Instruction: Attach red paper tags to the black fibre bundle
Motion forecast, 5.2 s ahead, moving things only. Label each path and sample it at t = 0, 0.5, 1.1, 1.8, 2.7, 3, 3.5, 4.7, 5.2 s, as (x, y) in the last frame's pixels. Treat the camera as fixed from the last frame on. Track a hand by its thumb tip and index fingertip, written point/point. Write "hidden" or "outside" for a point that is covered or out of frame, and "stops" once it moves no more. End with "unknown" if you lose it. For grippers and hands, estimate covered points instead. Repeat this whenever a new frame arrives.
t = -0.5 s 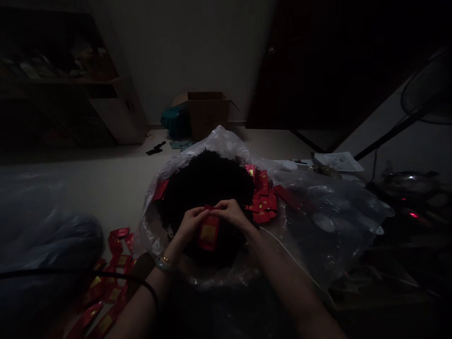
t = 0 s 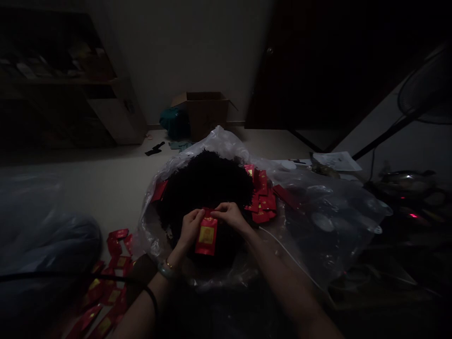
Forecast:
red foil pouch with gold label: (207, 234) (209, 226) (208, 228) (208, 233) (208, 233) (209, 233) (209, 233) (208, 224) (210, 227)
black corded handheld heat sealer: hidden (232, 210) (230, 210) (222, 215) (221, 216) (221, 216) (221, 216) (225, 210) (228, 213)
left hand: (206, 210)/(207, 216) (216, 218)/(215, 218) (216, 218)/(215, 219) (219, 224)/(216, 223) (218, 225)/(215, 223) (218, 225)/(215, 224) (211, 215)/(212, 211) (213, 218)/(210, 208) (209, 211)/(210, 214)
right hand: (210, 213)/(214, 214) (225, 211)/(227, 202) (227, 217)/(225, 205) (219, 219)/(217, 213) (219, 222)/(216, 214) (218, 221)/(216, 214) (219, 222)/(216, 216) (222, 214)/(220, 206) (218, 214)/(218, 207)

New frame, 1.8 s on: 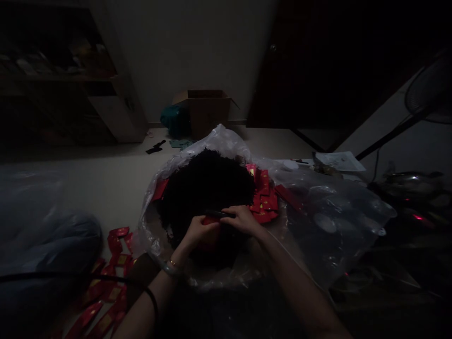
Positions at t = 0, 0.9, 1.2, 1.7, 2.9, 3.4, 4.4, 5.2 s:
red foil pouch with gold label: (209, 233) (209, 233) (209, 233) (210, 233) (209, 224) (211, 227) (162, 196) hidden
black corded handheld heat sealer: (223, 215) (222, 216) (222, 216) (222, 216) (226, 210) (229, 213) hidden (232, 219)
left hand: (220, 224)/(217, 223) (219, 225)/(216, 223) (219, 225)/(216, 224) (212, 215)/(213, 211) (214, 217)/(211, 208) (210, 211)/(211, 214) (198, 205)/(212, 207) (212, 213)/(214, 210)
right hand: (220, 219)/(218, 213) (220, 221)/(217, 214) (219, 221)/(217, 214) (220, 222)/(217, 216) (223, 214)/(221, 206) (219, 214)/(219, 207) (218, 194)/(216, 185) (261, 195)/(260, 196)

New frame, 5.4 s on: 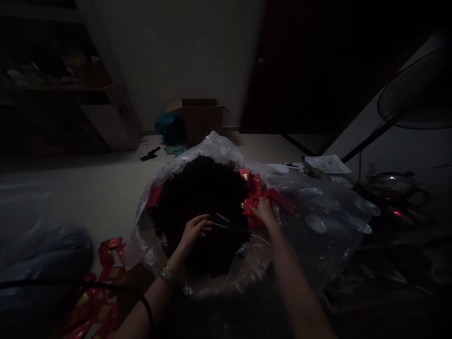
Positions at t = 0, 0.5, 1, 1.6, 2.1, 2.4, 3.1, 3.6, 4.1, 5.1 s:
red foil pouch with gold label: (252, 204) (253, 195) (213, 222) (211, 225) (214, 223) (213, 222) (201, 222) (195, 217) stops
left hand: (208, 219)/(209, 216) (208, 219)/(208, 213) (210, 220)/(211, 219) (207, 221)/(209, 220) (207, 222)/(208, 218) (209, 228)/(211, 214) (202, 226)/(202, 213) (200, 219)/(191, 209) stops
right hand: (252, 203)/(253, 201) (261, 196)/(257, 192) (219, 209)/(214, 201) (213, 217)/(214, 218) (210, 222)/(208, 223) (207, 226)/(205, 224) (206, 204)/(202, 223) (200, 216)/(202, 193) (201, 215)/(199, 203) (201, 210)/(193, 199)

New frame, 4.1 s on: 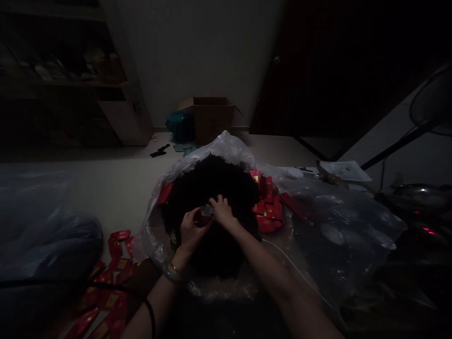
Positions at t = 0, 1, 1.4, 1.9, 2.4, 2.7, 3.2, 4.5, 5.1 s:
right hand: (211, 215)/(208, 203) (213, 211)/(205, 198) (210, 212)/(205, 202) (219, 209)/(214, 198) (217, 215)/(212, 206) (221, 201)/(219, 194) (213, 207)/(212, 199) (217, 200)/(212, 199) (204, 222)/(205, 220)

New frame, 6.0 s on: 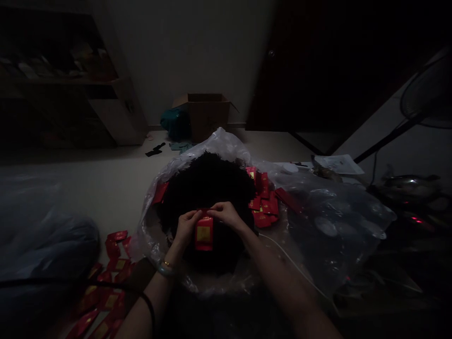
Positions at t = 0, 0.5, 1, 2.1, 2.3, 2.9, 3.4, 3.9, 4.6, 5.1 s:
red foil pouch with gold label: (205, 232) (208, 229) (204, 225) (200, 227) (202, 222) (201, 220) (198, 218) stops
left hand: (204, 211)/(204, 214) (213, 223)/(214, 222) (214, 223)/(211, 218) (200, 222)/(199, 213) (203, 218)/(205, 211) (197, 217)/(205, 210) (195, 215)/(202, 209) (197, 213)/(201, 213) (198, 214)/(200, 215) (196, 216)/(199, 216)
right hand: (207, 212)/(207, 213) (210, 211)/(210, 212) (223, 209)/(220, 209) (218, 203)/(217, 200) (218, 200)/(219, 197) (210, 213)/(207, 205) (217, 204)/(214, 201) (206, 206)/(202, 201) (212, 194)/(208, 189) (203, 214)/(200, 213)

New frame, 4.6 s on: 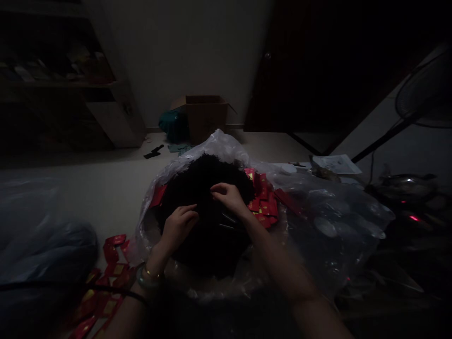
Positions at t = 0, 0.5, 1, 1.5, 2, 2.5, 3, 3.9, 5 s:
red foil pouch with gold label: (196, 221) (195, 222) (196, 221) (197, 220) (206, 225) (205, 223) (207, 226) (209, 229) (204, 228)
left hand: (196, 217)/(198, 218) (194, 219)/(198, 220) (196, 220)/(198, 221) (195, 215)/(195, 210) (205, 214)/(204, 209) (213, 226)/(209, 217) (213, 228)/(211, 221) (209, 220)/(209, 218) (214, 228)/(209, 221)
right hand: (210, 197)/(206, 192) (202, 217)/(198, 216) (208, 217)/(203, 217) (203, 216)/(201, 215) (207, 212)/(210, 212) (209, 215)/(206, 212) (210, 224)/(214, 222) (209, 216)/(210, 216) (217, 220)/(215, 209)

